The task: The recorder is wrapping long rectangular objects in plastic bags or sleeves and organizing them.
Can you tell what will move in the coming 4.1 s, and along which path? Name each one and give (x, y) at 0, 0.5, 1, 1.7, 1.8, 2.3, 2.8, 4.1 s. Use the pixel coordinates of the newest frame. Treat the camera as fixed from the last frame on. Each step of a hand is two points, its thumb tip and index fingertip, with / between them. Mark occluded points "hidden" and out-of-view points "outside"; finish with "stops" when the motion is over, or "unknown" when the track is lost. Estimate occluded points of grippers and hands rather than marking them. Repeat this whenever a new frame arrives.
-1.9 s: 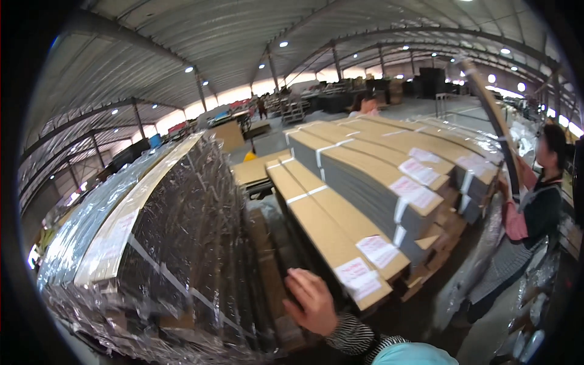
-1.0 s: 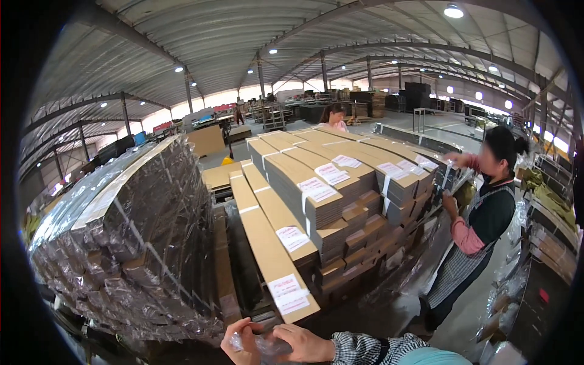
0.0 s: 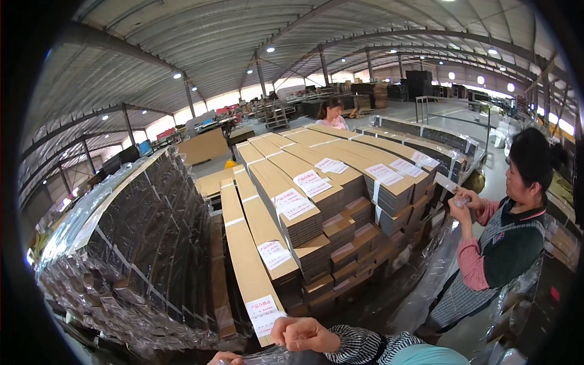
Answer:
long strapped cardboard bundle: (242, 248) (242, 248) (242, 248) (242, 248) (242, 248) (242, 248) (238, 245) (241, 261)
bunch of clear plastic sleeves: (266, 357) outside (279, 350) (282, 360) outside (277, 352) hidden hidden
left hand: (239, 356)/(240, 362) outside (250, 340)/(248, 348) outside outside/(265, 358) (250, 353)/(251, 346) (251, 344)/(254, 340) (257, 345)/(261, 340)
right hand: (288, 344)/(291, 349) (323, 363)/(329, 363) (295, 327)/(296, 328) (302, 355)/(302, 353) (314, 353)/(311, 349) (299, 333)/(300, 332) (292, 322)/(293, 322) (293, 326)/(288, 327)

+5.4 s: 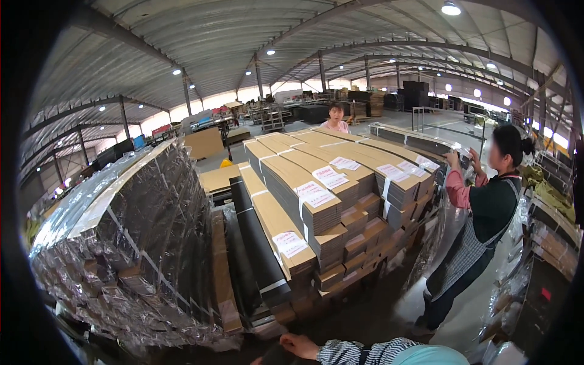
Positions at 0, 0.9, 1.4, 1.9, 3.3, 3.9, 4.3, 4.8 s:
long strapped cardboard bundle: (278, 357) (208, 312) (210, 260) (201, 262) (214, 268) stops
long strapped cardboard bundle: (255, 237) (255, 237) (255, 237) (255, 237) (270, 265) (245, 269) stops
bunch of clear plastic sleeves: hidden outside (168, 364) hidden (290, 360) (248, 356) (267, 355) outside
left hand: outside/(255, 358) (151, 358)/(142, 341) outside/(141, 361) (155, 346)/(151, 342) (281, 334)/(278, 320) (220, 339)/(225, 331) (248, 351)/(247, 348) outside
right hand: (283, 344)/(281, 338) outside/(269, 344) (212, 259)/(220, 256) (213, 269)/(216, 259) (317, 316)/(317, 308) (269, 358)/(268, 354) (292, 335)/(285, 327) (317, 342)/(319, 351)

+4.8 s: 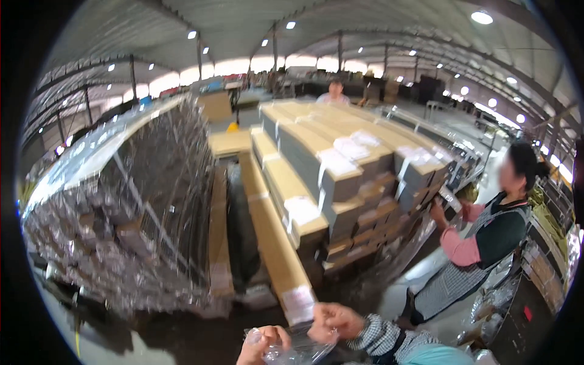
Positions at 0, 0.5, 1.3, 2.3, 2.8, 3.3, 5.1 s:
long strapped cardboard bundle: (268, 228) (268, 228) (272, 229) (265, 182) (269, 211) (370, 313) (298, 337)
bunch of clear plastic sleeves: (297, 347) (299, 346) (269, 327) hidden hidden hidden (277, 344)
left hand: (266, 339)/(281, 345) (285, 338)/(290, 332) (266, 296)/(270, 301) (275, 312)/(266, 300) (277, 318)/(274, 309) (279, 320)/(277, 314) (277, 342)/(271, 329)
right hand: (332, 316)/(331, 326) (330, 316)/(334, 314) (317, 284)/(318, 281) (294, 299)/(288, 293) (315, 296)/(306, 293) (306, 303)/(302, 299) (300, 318)/(300, 317)

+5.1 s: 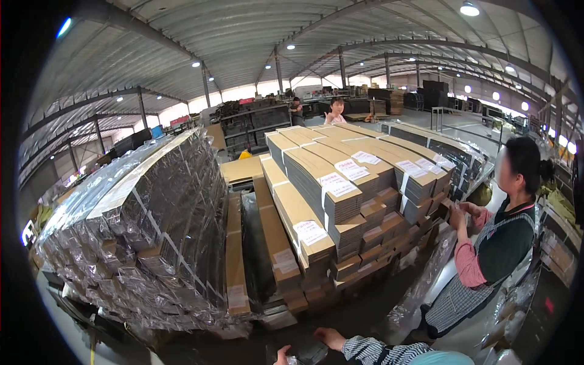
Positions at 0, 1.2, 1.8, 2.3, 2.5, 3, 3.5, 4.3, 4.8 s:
long strapped cardboard bundle: (308, 349) (283, 347) (244, 248) (217, 244) (242, 229) (226, 238) stops
long strapped cardboard bundle: (272, 228) (272, 228) (272, 228) (272, 228) (272, 228) (267, 228) (277, 262) stops
bunch of clear plastic sleeves: (290, 358) (256, 357) (217, 361) (190, 339) (197, 342) (217, 350) (253, 346) (304, 347) (303, 359)
left hand: (290, 356)/(285, 344) (243, 348)/(254, 352) (191, 334)/(189, 321) (192, 341)/(197, 337) (200, 326)/(199, 319) (195, 334)/(196, 328) (228, 318)/(228, 307) (284, 334)/(287, 338) (279, 354)/(288, 361)
right hand: (313, 335)/(313, 333) outside/(304, 338) (275, 318)/(284, 297) (231, 229)/(231, 233) (246, 228)/(249, 227) (273, 272)/(280, 254) (268, 360)/(263, 330) (319, 314)/(319, 315) (338, 332)/(346, 339)

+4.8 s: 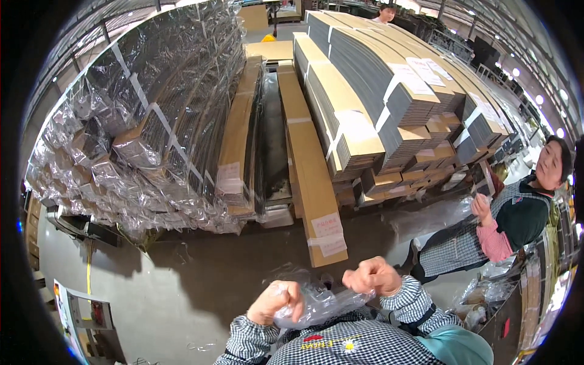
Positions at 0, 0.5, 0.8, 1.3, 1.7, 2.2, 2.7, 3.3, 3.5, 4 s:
long strapped cardboard bundle: (306, 160) (306, 160) (309, 143) (306, 157) (284, 142) (293, 161) (305, 254) (313, 270) (317, 265) (301, 122)
bunch of clear plastic sleeves: (318, 301) (318, 279) hidden hidden hidden hidden hidden (291, 279) (289, 287) (227, 280)
left hand: (288, 289)/(296, 297) (307, 273)/(304, 273) (299, 241)/(305, 242) (287, 222)/(288, 222) (291, 246)/(284, 236) (283, 235)/(283, 228) (282, 263)/(277, 248) (293, 271)/(291, 272) (294, 274)/(291, 284) (184, 232)/(181, 203)
right hand: (371, 276)/(373, 285) (348, 257)/(346, 256) (341, 231)/(342, 227) (332, 215)/(332, 213) (313, 228)/(317, 223) (312, 221)/(310, 215) (322, 245)/(321, 236) (334, 239)/(333, 234) (323, 277)/(338, 249) (304, 228)/(317, 200)

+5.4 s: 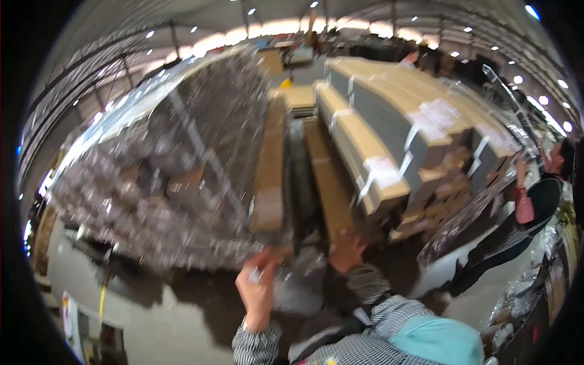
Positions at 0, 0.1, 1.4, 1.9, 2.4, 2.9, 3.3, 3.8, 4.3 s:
long strapped cardboard bundle: (327, 182) (372, 194) (365, 196) (365, 196) (359, 184) (353, 184) (348, 176) (334, 224) (356, 265)
bunch of clear plastic sleeves: (297, 283) (336, 283) (355, 316) (364, 295) hidden hidden hidden hidden hidden
left hand: (270, 264)/(267, 254) (313, 258)/(312, 243) (347, 311)/(352, 306) (349, 273)/(350, 282) (343, 259)/(341, 265) (339, 252)/(338, 255) (343, 257)/(349, 257) (336, 254)/(337, 246) (325, 281)/(325, 270)
right hand: (334, 246)/(343, 234) (366, 264)/(365, 252) (390, 309)/(389, 310) (382, 273)/(382, 274) (378, 251)/(377, 248) (366, 256)/(363, 255) (362, 273)/(358, 269) (356, 275)/(352, 271) (367, 275)/(363, 271)

